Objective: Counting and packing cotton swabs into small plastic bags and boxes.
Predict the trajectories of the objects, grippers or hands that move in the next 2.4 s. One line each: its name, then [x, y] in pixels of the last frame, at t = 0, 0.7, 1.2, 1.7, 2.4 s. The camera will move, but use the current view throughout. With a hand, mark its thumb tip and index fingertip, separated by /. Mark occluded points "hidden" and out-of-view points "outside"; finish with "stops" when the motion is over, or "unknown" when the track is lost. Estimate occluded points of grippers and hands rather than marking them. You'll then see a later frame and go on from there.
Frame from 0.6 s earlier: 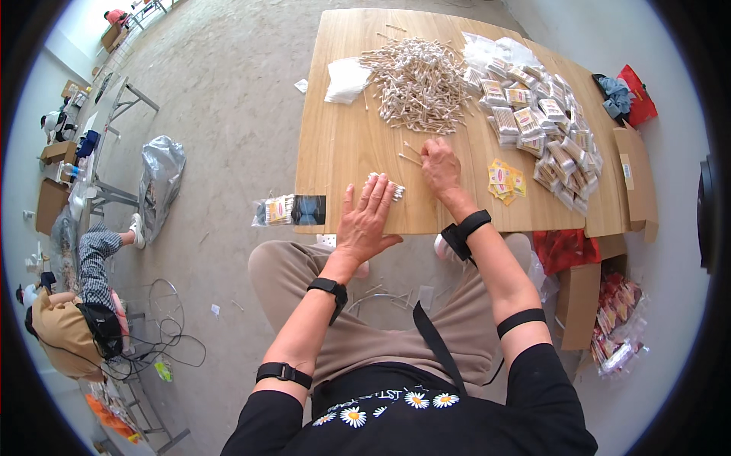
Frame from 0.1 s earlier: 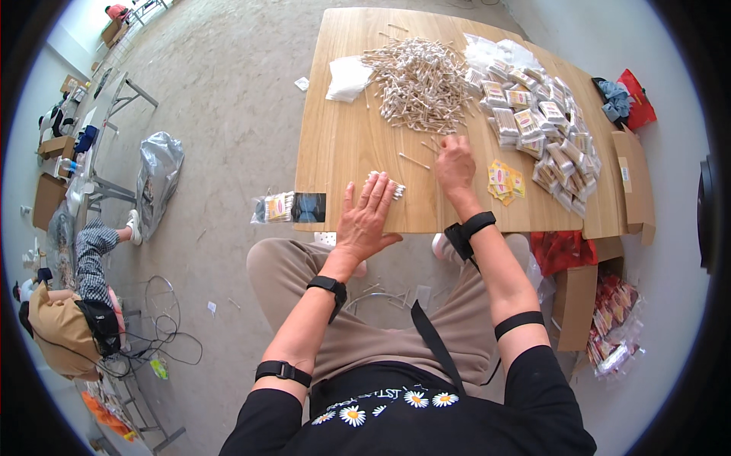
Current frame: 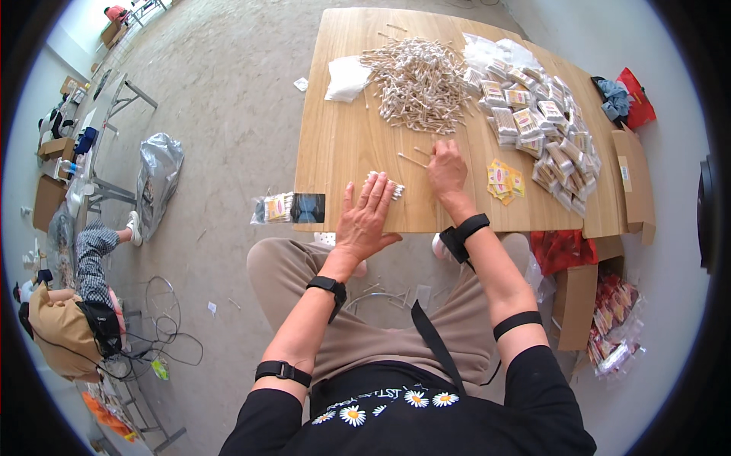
wooden cotton swab: [412, 161] [385, 170] hidden hidden hidden
small bunch of cotton swabs: [426, 153] [389, 170] [393, 185] hidden hidden
wooden cotton swab: hidden [436, 150] [436, 150] [432, 134] hidden
right hand: [437, 155]/[435, 151] [397, 173]/[397, 172] [400, 176]/[401, 174] [430, 143]/[429, 138] [403, 171]/[403, 171]

